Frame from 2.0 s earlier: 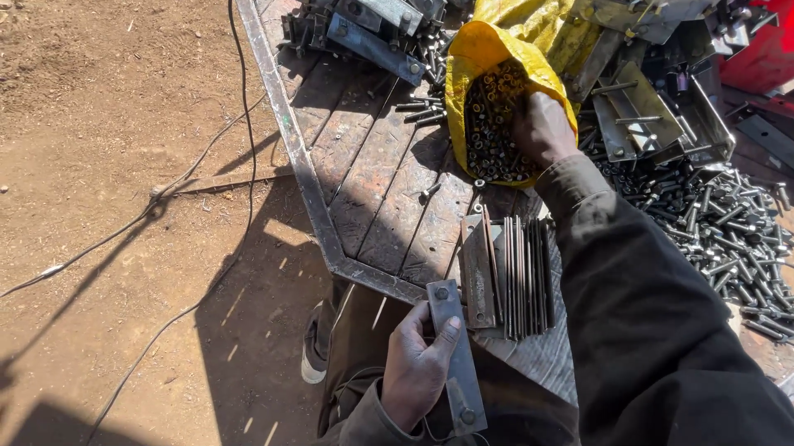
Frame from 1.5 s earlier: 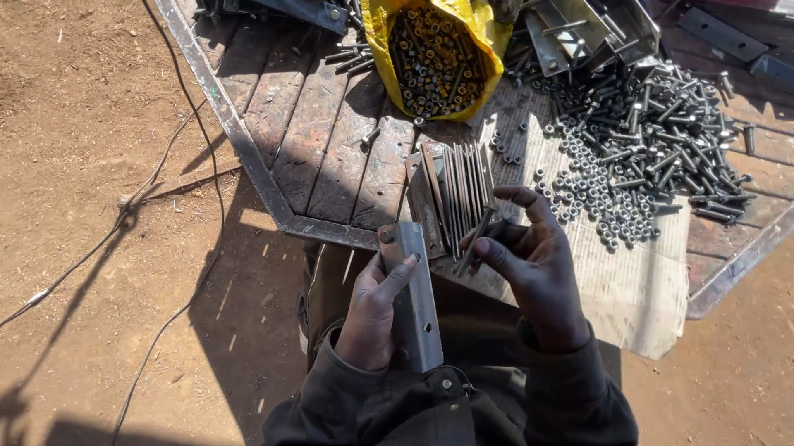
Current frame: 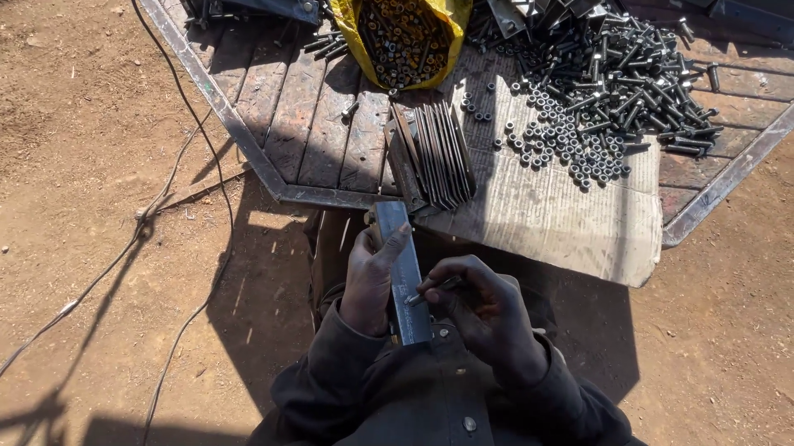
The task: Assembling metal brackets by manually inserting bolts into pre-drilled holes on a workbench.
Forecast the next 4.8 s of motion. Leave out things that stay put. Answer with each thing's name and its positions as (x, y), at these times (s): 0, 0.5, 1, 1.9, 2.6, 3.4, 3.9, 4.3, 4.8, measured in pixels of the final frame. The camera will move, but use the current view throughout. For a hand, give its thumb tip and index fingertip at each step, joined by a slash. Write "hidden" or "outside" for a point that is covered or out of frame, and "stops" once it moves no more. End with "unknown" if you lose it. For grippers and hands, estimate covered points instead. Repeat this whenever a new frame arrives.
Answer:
steel angle bracket: (402, 273) (398, 266) (397, 264) (414, 277) (391, 265) (487, 147) outside outside outside
small bunch of steel bolts: (416, 297) (415, 295) (422, 300) (431, 307) (409, 298) (472, 134) hidden hidden hidden
left hand: (403, 226)/(398, 226) (399, 227)/(386, 224) (403, 230)/(385, 225) (443, 241)/(412, 235) (396, 220)/(380, 225) (429, 228)/(408, 197) (405, 217)/(401, 202) (388, 195)/(391, 186) (410, 150)/(399, 152)
right hand: (428, 294)/(431, 278) (426, 307)/(419, 296) (419, 306)/(421, 285) (434, 300)/(428, 309) (492, 247)/(486, 245) (503, 193)/(505, 151) outside (511, 10)/outside (583, 93)/(595, 82)

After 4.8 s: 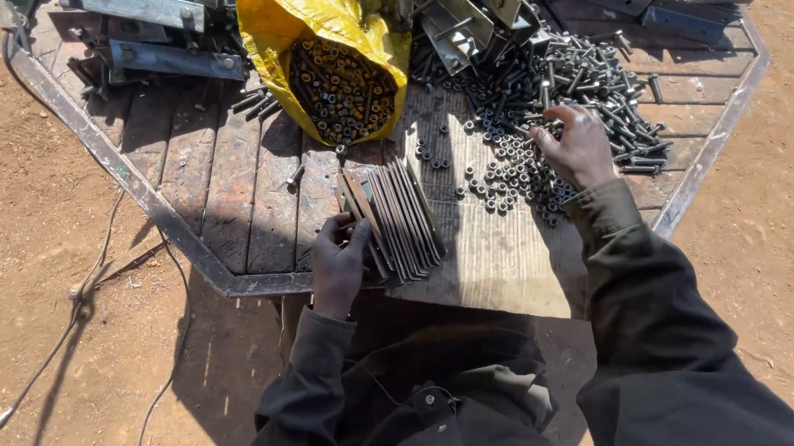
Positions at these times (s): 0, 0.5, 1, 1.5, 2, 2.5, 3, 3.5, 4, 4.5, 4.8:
steel angle bracket: (360, 221) (330, 243) (432, 202) (429, 208) (436, 214) (440, 220) (425, 209) (426, 206) (423, 206) (412, 203) (410, 201)
small bunch of steel bolts: hidden hidden hidden (497, 153) (459, 176) (458, 160) (467, 253) hidden hidden hidden hidden
left hand: (367, 217)/(355, 215) (319, 247)/(325, 237) (415, 185)/(428, 182) (416, 187)/(432, 181) (415, 185)/(438, 190) (427, 182)/(447, 189) (438, 176)/(427, 189) (430, 182)/(426, 186) (432, 185)/(430, 178) (411, 182)/(415, 175) (410, 180)/(418, 175)
right hand: (536, 130)/(545, 117) (529, 140)/(533, 123) (538, 158)/(536, 138) (490, 155)/(488, 145) (467, 183)/(466, 173) (463, 166)/(463, 134) (475, 256)/(463, 248) (461, 260)/(440, 215) (371, 114)/(369, 106) (384, 79)/(389, 79) (362, 60)/(362, 57)

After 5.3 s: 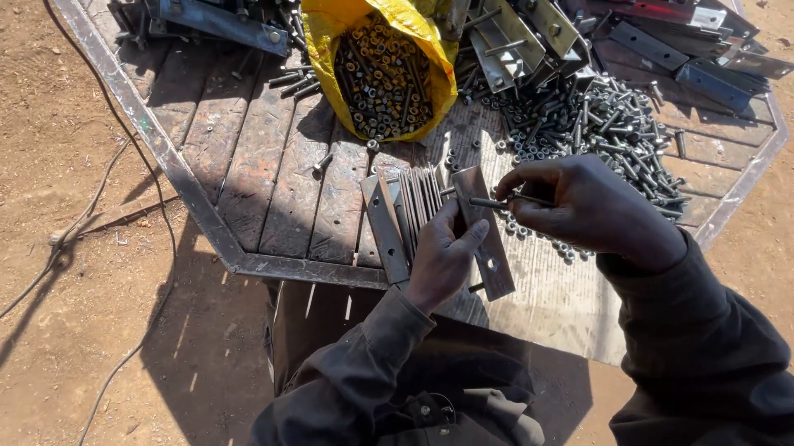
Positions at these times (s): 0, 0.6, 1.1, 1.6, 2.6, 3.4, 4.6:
steel angle bracket: (483, 233) (486, 243) (477, 233) (470, 222) (527, 23) (533, 30) (533, 30)
steel angle bracket: (386, 227) (386, 227) (386, 227) (386, 227) (386, 227) (379, 218) (355, 235)
small bunch of steel bolts: (496, 202) (510, 222) (506, 265) hidden hidden hidden hidden
left hand: (485, 222)/(488, 215) (488, 222)/(473, 190) (476, 213)/(464, 190) (472, 206)/(464, 182) (479, 219)/(476, 194) (394, 218)/(379, 211) (337, 222)/(348, 225)
right hand: (516, 209)/(497, 208) (504, 223)/(507, 197) (500, 275)/(505, 280) (468, 284)/(484, 225) (531, 12)/(546, 9) (422, 126)/(420, 127) (405, 62)/(411, 83)

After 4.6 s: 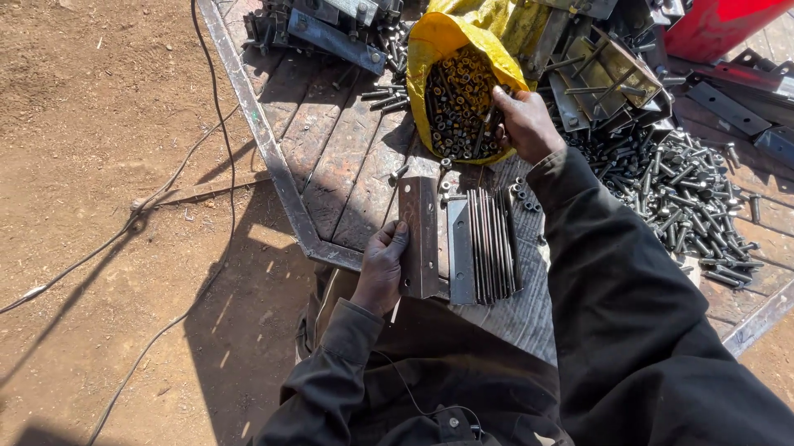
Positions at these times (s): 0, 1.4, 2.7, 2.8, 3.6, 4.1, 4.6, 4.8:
steel angle bracket: (419, 238) (531, 240) (531, 239) (531, 241) (520, 245) (559, 252) (567, 257) (565, 262)
small bunch of steel bolts: (491, 118) (572, 273) (563, 254) (562, 260) hidden hidden hidden hidden
left hand: (405, 223)/(413, 228) (505, 216)/(524, 220) (511, 215)/(530, 231) (509, 216)/(530, 231) (490, 226)/(506, 228) (549, 235)/(559, 237) (561, 240)/(570, 241) (564, 247)/(571, 249)
right hand: (493, 89)/(494, 108) (582, 288)/(584, 283) (566, 264)/(565, 257) (564, 268)/(565, 262) (613, 229)/(609, 217) (662, 262)/(651, 215) (667, 238)/(669, 217) (647, 214)/(654, 197)

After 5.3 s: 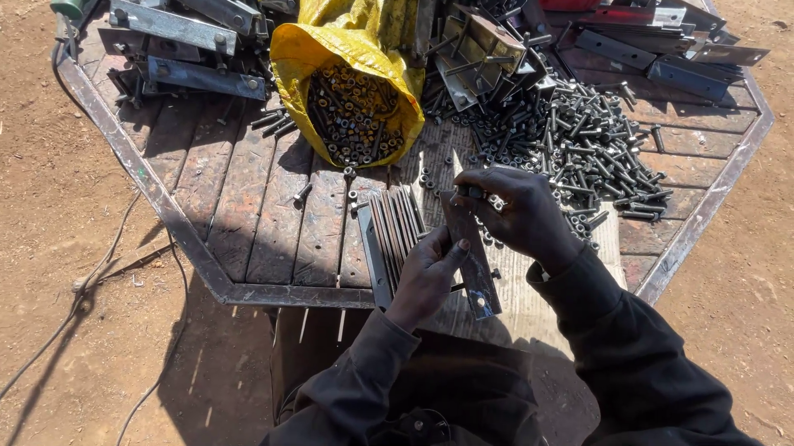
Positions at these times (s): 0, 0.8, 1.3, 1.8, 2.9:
steel angle bracket: (470, 254) (462, 244) (465, 246) (467, 242) (605, 42)
small bunch of steel bolts: (478, 198) (490, 273) hidden hidden hidden
left hand: (474, 237)/(480, 237) (458, 230)/(466, 225) (458, 228)/(467, 216) (454, 229)/(470, 228) (460, 239)/(471, 228)
right hand: (459, 197)/(454, 177) (477, 279)/(469, 268) (477, 271)/(470, 223) (445, 266)/(449, 181) (614, 42)/(616, 34)

